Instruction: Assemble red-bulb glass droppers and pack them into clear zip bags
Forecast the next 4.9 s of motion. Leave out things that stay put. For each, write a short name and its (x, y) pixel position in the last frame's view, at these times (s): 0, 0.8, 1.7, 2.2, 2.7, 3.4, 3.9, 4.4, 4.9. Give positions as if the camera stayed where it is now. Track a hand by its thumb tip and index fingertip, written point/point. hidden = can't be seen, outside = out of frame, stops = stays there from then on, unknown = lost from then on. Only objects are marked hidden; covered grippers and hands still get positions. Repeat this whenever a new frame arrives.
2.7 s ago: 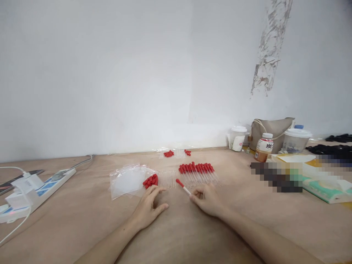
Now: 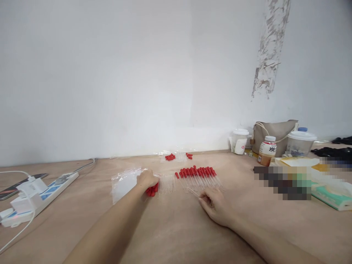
red rubber bulb: hidden (166, 200) (171, 213) (169, 214) (170, 213) (204, 172) hidden hidden hidden
clear glass dropper tube: (194, 193) (183, 197) (180, 211) (180, 213) (179, 213) hidden hidden hidden hidden
left hand: (158, 178)/(153, 181) (166, 203)/(170, 202) (173, 213)/(178, 215) (174, 215)/(175, 220) (174, 215)/(178, 216) (163, 209)/(166, 206) (161, 206)/(164, 207) (156, 178)/(152, 177) (153, 176)/(156, 176)
right hand: (202, 198)/(203, 201) (193, 199)/(187, 200) (188, 209)/(181, 211) (188, 212)/(187, 218) (186, 213)/(186, 218) (202, 174)/(204, 181) (196, 177)/(197, 180) (177, 180)/(179, 182) (176, 180)/(176, 182)

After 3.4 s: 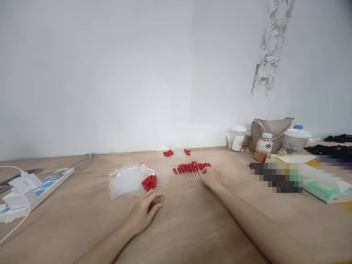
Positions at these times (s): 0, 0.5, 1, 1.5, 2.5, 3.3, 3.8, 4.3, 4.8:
red rubber bulb: hidden hidden hidden hidden (165, 200) (169, 200) (170, 203) (171, 209) (169, 202)
clear glass dropper tube: hidden hidden hidden hidden (185, 190) (181, 194) (179, 203) (181, 207) (178, 202)
left hand: (161, 203)/(164, 200) (159, 201)/(163, 202) (154, 174)/(150, 172) (151, 171)/(154, 171) (168, 202)/(165, 203) (171, 205)/(170, 199) (173, 206)/(174, 210) (175, 211)/(176, 214) (170, 204)/(175, 201)
right hand: (200, 169)/(202, 177) (194, 172)/(194, 175) (175, 175)/(176, 178) (174, 175)/(174, 177) (192, 192)/(190, 196) (188, 198)/(185, 201) (186, 204)/(183, 208) (187, 205)/(191, 214) (186, 203)/(185, 206)

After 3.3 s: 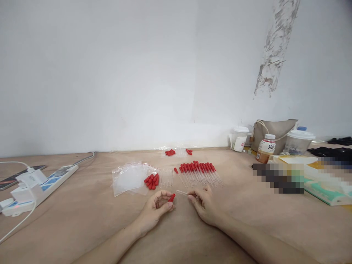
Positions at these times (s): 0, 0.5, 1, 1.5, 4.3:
red rubber bulb: (172, 198) (172, 202) (174, 207) (171, 201) (176, 170)
clear glass dropper tube: (183, 193) (181, 202) (183, 206) (180, 200) hidden
left hand: (174, 204)/(172, 197) (175, 204)/(177, 208) (178, 209)/(179, 213) (173, 202)/(178, 200) unknown
right hand: (190, 197)/(188, 200) (188, 202)/(185, 207) (189, 204)/(193, 213) (189, 202)/(188, 205) (184, 172)/(185, 178)

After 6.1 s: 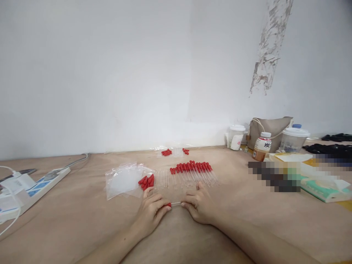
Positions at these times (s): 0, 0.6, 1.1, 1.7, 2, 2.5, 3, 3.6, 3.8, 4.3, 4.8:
red rubber bulb: (168, 205) (168, 207) (173, 183) (174, 171) (174, 171) hidden hidden hidden hidden hidden hidden
clear glass dropper tube: (176, 204) (176, 206) (181, 190) hidden hidden hidden hidden hidden hidden hidden hidden
red rubber bulb: hidden hidden hidden hidden hidden (146, 182) (159, 188) (164, 200) (165, 200) (167, 201) (169, 209)
clear glass dropper tube: hidden hidden hidden hidden hidden hidden (172, 175) (180, 193) (178, 197) (176, 200) (178, 205)
left hand: (169, 205)/(172, 206) (170, 207)/(172, 209) (159, 193)/(162, 188) (146, 184)/(147, 182) (148, 182)/(148, 180) (150, 180)/(150, 182) (157, 191)/(158, 191) (166, 200)/(166, 203) (168, 202)/(167, 204) (167, 203)/(171, 200) (170, 210)/(174, 214)
right hand: (184, 203)/(181, 205) (181, 204)/(185, 211) (187, 193)/(188, 197) (177, 175)/(180, 180) (175, 175)/(178, 179) (169, 179)/(171, 178) (173, 178)/(176, 181) (189, 194)/(184, 196) (188, 198)/(185, 201) (187, 199)/(182, 201) (187, 202)/(180, 203)

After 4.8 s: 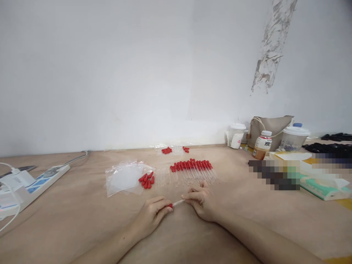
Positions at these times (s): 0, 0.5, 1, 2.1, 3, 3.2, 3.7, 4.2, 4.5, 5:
red rubber bulb: (170, 206) (168, 207) (169, 202) (176, 168) hidden hidden hidden hidden hidden hidden
red rubber bulb: hidden hidden hidden hidden hidden hidden (165, 188) (167, 194) (169, 194) (171, 198)
clear glass dropper tube: hidden hidden hidden hidden hidden (182, 169) (193, 179) (180, 195) stops
left hand: (171, 207)/(175, 211) (172, 208)/(175, 211) (171, 204)/(175, 204) (149, 187)/(148, 177) (154, 181)/(153, 180) (155, 180)/(153, 179) (160, 190)/(162, 190) (168, 195)/(171, 196) (170, 196)/(171, 197) (174, 200)/(176, 202)
right hand: (188, 199)/(181, 200) (186, 203)/(186, 209) (185, 202)/(185, 206) (180, 173)/(182, 179) (172, 172)/(173, 173) (186, 173)/(186, 176) (201, 184)/(196, 182) (190, 195)/(183, 196) stops

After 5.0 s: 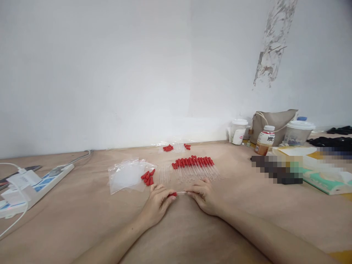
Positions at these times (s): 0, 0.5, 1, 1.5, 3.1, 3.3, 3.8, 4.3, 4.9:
red rubber bulb: (173, 194) (174, 197) (174, 197) (187, 164) hidden hidden hidden hidden hidden
clear glass dropper tube: (182, 193) (183, 197) (181, 196) (191, 170) hidden hidden hidden hidden hidden
red rubber bulb: hidden hidden hidden hidden hidden hidden hidden (165, 188) (169, 195)
clear glass dropper tube: hidden hidden hidden hidden hidden (179, 166) (191, 179) (193, 178) (180, 194)
left hand: (176, 197)/(178, 199) (176, 198)/(178, 202) (175, 197)/(177, 198) (159, 183)/(159, 176) (166, 175)/(165, 170) (161, 170)/(161, 169) (165, 164)/(162, 167) (165, 187)/(165, 190) (171, 196)/(175, 197)
right hand: (190, 192)/(183, 192) (189, 194)/(187, 199) (188, 195)/(189, 200) (192, 172)/(191, 178) (174, 174)/(175, 175) (183, 173)/(185, 173) (199, 184)/(192, 181) (199, 184)/(192, 178) (188, 198)/(183, 198)

